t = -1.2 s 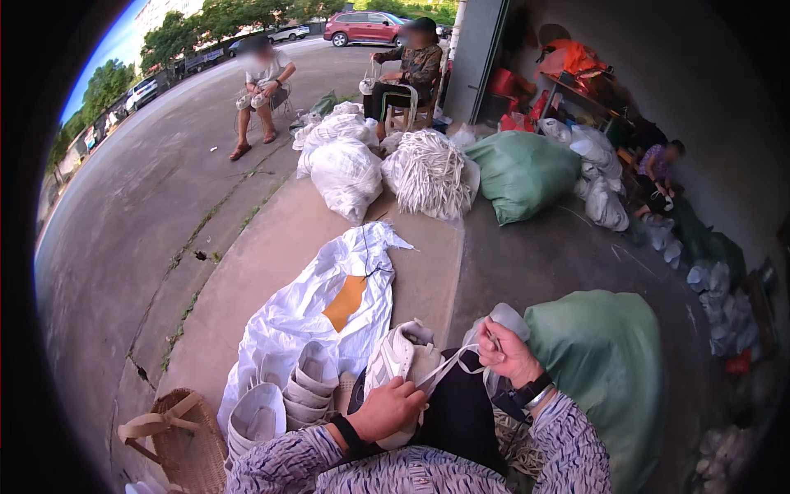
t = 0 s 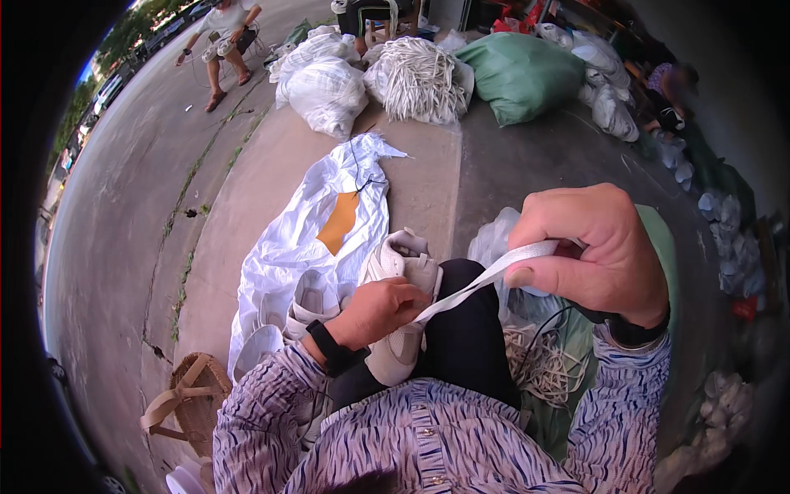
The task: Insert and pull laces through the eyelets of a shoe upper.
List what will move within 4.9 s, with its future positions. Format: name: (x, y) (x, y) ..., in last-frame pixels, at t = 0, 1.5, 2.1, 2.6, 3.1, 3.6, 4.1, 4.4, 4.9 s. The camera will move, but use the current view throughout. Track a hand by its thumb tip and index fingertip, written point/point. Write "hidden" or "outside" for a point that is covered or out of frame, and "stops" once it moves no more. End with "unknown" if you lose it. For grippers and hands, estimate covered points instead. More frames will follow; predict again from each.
flat white shoelace: (469, 290) (393, 319) (402, 324) (408, 326) (406, 323) (407, 324) (412, 326) stops
left hand: (413, 306)/(416, 301) (221, 265)/(234, 275) (370, 318)/(363, 325) (383, 324)/(376, 333) (373, 315)/(378, 316) (385, 316)/(381, 323) (389, 314)/(388, 306) (382, 291)/(398, 286) (397, 301)/(403, 296)
right hand: (515, 278)/(517, 264) (469, 276)/(462, 277) (444, 312)/(445, 309) (436, 327)/(442, 326) (434, 322)/(441, 325) (438, 331)/(437, 329) (432, 317)/(431, 313) stops

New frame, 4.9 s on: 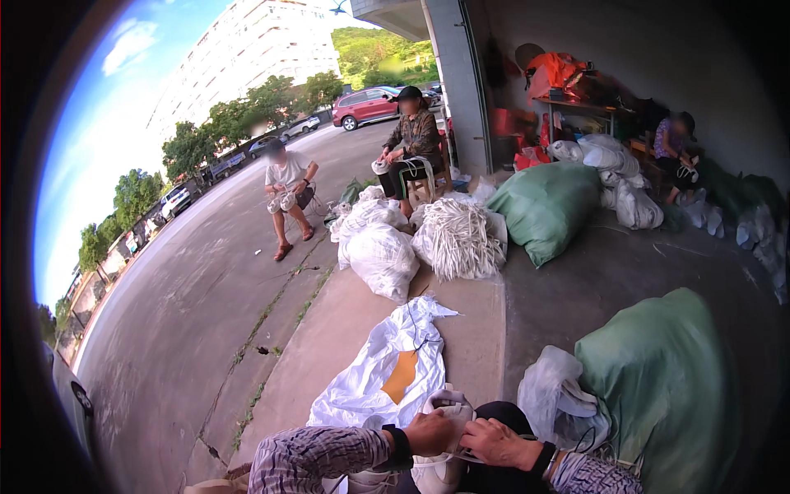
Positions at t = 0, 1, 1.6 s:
left hand: (445, 438)/(450, 434) (467, 451)/(465, 443) (474, 442)/(472, 433)
right hand: (471, 447)/(467, 444) (476, 453)/(480, 453) (473, 454)/(476, 446)

